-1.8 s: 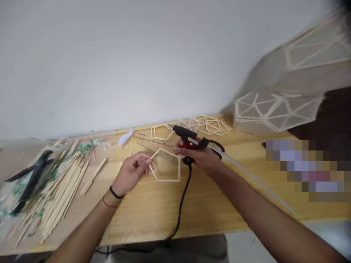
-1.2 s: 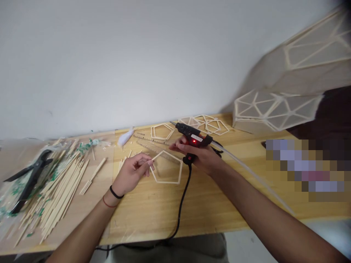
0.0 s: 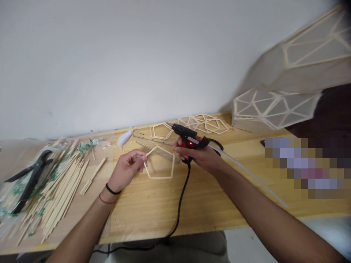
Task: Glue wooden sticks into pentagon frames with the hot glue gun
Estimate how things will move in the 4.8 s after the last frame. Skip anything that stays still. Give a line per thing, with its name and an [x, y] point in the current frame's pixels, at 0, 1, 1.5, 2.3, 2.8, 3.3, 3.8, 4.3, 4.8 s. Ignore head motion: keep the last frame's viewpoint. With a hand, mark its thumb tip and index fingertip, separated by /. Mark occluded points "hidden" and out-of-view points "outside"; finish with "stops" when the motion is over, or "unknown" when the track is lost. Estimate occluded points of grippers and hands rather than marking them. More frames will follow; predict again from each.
black hot glue gun: [189, 137] [185, 142] [185, 139] [182, 142] [183, 144] [180, 148] [180, 149] [178, 151] [184, 145]
left hand: [149, 156]/[147, 160] [149, 156]/[147, 160] [145, 154]/[145, 158] [146, 155]/[147, 154] [161, 166]/[164, 164] [171, 170]/[168, 169] [167, 169]/[156, 160] [166, 169]/[162, 161] [164, 167]/[159, 159]
right hand: [173, 149]/[180, 146] [169, 154]/[178, 151] [171, 149]/[180, 152] [169, 150]/[178, 152] [166, 155]/[175, 152] [163, 157]/[173, 157] [162, 156]/[173, 158] [161, 157]/[171, 159] [164, 151]/[175, 152]

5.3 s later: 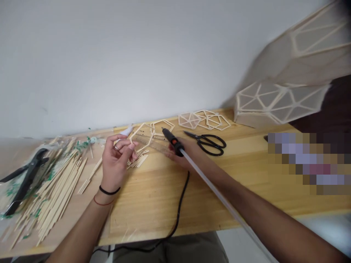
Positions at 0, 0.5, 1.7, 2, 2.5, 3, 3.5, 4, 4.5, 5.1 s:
black hot glue gun: [173, 142] [159, 153] stops
wooden stick pentagon frame: [141, 139] [140, 139] [156, 152] [152, 149] [157, 152] [156, 150] [158, 151] [158, 149] [158, 150] [152, 143]
left hand: [137, 145]/[126, 140] [131, 143]/[122, 139] [147, 153]/[137, 150] [144, 151]/[134, 149] [146, 152]/[136, 150] [145, 151]/[137, 144] [149, 151]/[143, 144] [149, 152]/[143, 144] [149, 152]/[143, 142] [146, 149]/[142, 157]
right hand: [165, 154]/[171, 151] [163, 155]/[166, 156] [184, 132]/[186, 136] [190, 124]/[192, 128] [181, 129]/[181, 137] [171, 147]/[171, 152] [172, 144]/[172, 150] [171, 144]/[173, 150] [172, 143]/[173, 149] [167, 141]/[168, 144]

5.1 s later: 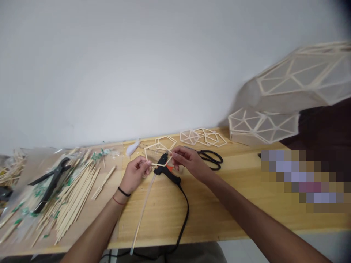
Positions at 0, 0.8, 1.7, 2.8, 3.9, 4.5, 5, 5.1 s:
wooden stick pentagon frame: [158, 155] [160, 149] [162, 150] [161, 152] [163, 164] [164, 167] [164, 170] [163, 171]
left hand: [153, 160]/[149, 168] [156, 156]/[151, 164] [159, 158]/[157, 165] [157, 157]/[155, 169] [157, 160]/[157, 154] [159, 159]/[159, 157] [161, 161]/[157, 159] [160, 161]/[157, 160]
right hand: [170, 154]/[171, 157] [168, 156]/[171, 165] [167, 154]/[170, 166] [169, 151]/[171, 162] [167, 157]/[170, 165] [168, 159]/[171, 167] [167, 161]/[171, 169] [167, 161]/[170, 169]

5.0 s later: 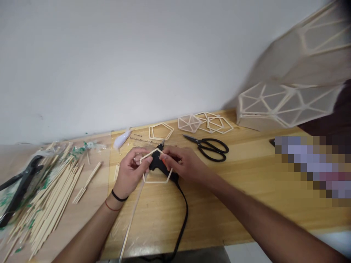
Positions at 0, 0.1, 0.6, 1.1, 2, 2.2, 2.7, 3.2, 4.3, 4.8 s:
wooden stick pentagon frame: [157, 167] [156, 168] [159, 161] [165, 160] [159, 170] [158, 171] [159, 172] [159, 172] [162, 159] [161, 162]
left hand: [153, 157]/[149, 154] [152, 157]/[149, 155] [137, 152]/[144, 147] [143, 151]/[143, 148] [149, 158]/[153, 150] [154, 160]/[155, 153] [152, 160]/[152, 159] [152, 160]/[152, 160] [147, 155]/[148, 159] [152, 158]/[148, 159]
right hand: [161, 156]/[166, 165] [161, 156]/[165, 165] [165, 150]/[169, 160] [166, 146]/[168, 156] [162, 157]/[168, 167] [161, 158]/[163, 167] [161, 159]/[160, 167] [161, 159]/[161, 167] [168, 146]/[166, 154] [164, 149]/[166, 158]

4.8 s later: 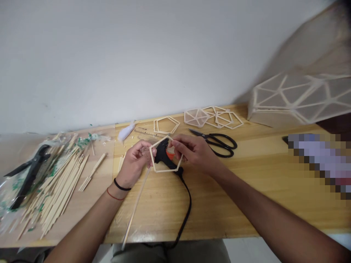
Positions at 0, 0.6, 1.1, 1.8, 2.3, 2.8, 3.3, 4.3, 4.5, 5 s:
wooden stick pentagon frame: [166, 155] [166, 157] [168, 158] [168, 155] [172, 158] [168, 158] [167, 155] [176, 148] [179, 147] [178, 142]
left hand: [157, 150]/[153, 151] [158, 151]/[156, 149] [151, 143]/[146, 145] [155, 146]/[151, 151] [159, 150]/[152, 158] [150, 147]/[150, 160] [153, 146]/[148, 159] [162, 156]/[159, 164] [155, 148]/[152, 155] [137, 138]/[135, 145]
right hand: [170, 142]/[171, 151] [169, 143]/[171, 152] [170, 142]/[170, 151] [172, 142]/[171, 150] [171, 142]/[170, 149] [170, 143]/[170, 152] [171, 141]/[168, 139] [166, 163]/[164, 156] [167, 162]/[167, 154] [174, 144]/[173, 139]

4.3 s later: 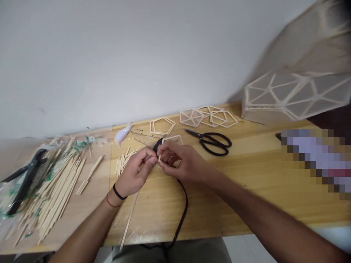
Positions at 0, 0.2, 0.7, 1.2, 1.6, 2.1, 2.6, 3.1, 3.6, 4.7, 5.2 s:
wooden stick pentagon frame: [171, 148] [174, 147] [171, 142] [169, 143] [168, 143] [173, 144] [171, 151] [168, 156] [153, 148] [157, 141] [154, 139]
left hand: [157, 157]/[155, 165] [150, 149]/[148, 157] [133, 140]/[131, 147] [140, 142]/[137, 152] [132, 138]/[135, 151] [124, 140]/[128, 141] [114, 190]/[112, 175] [149, 172]/[150, 165] [138, 148]/[138, 152] [146, 151]/[146, 158] [144, 149]/[142, 157]
right hand: [161, 164]/[159, 157] [162, 162]/[161, 155] [168, 145]/[167, 139] [182, 127]/[177, 126] [176, 129]/[175, 130] [178, 126]/[176, 129] [177, 132]/[173, 133] [180, 137]/[173, 138] [172, 140]/[167, 147] [171, 137]/[172, 143] [163, 148]/[163, 152]

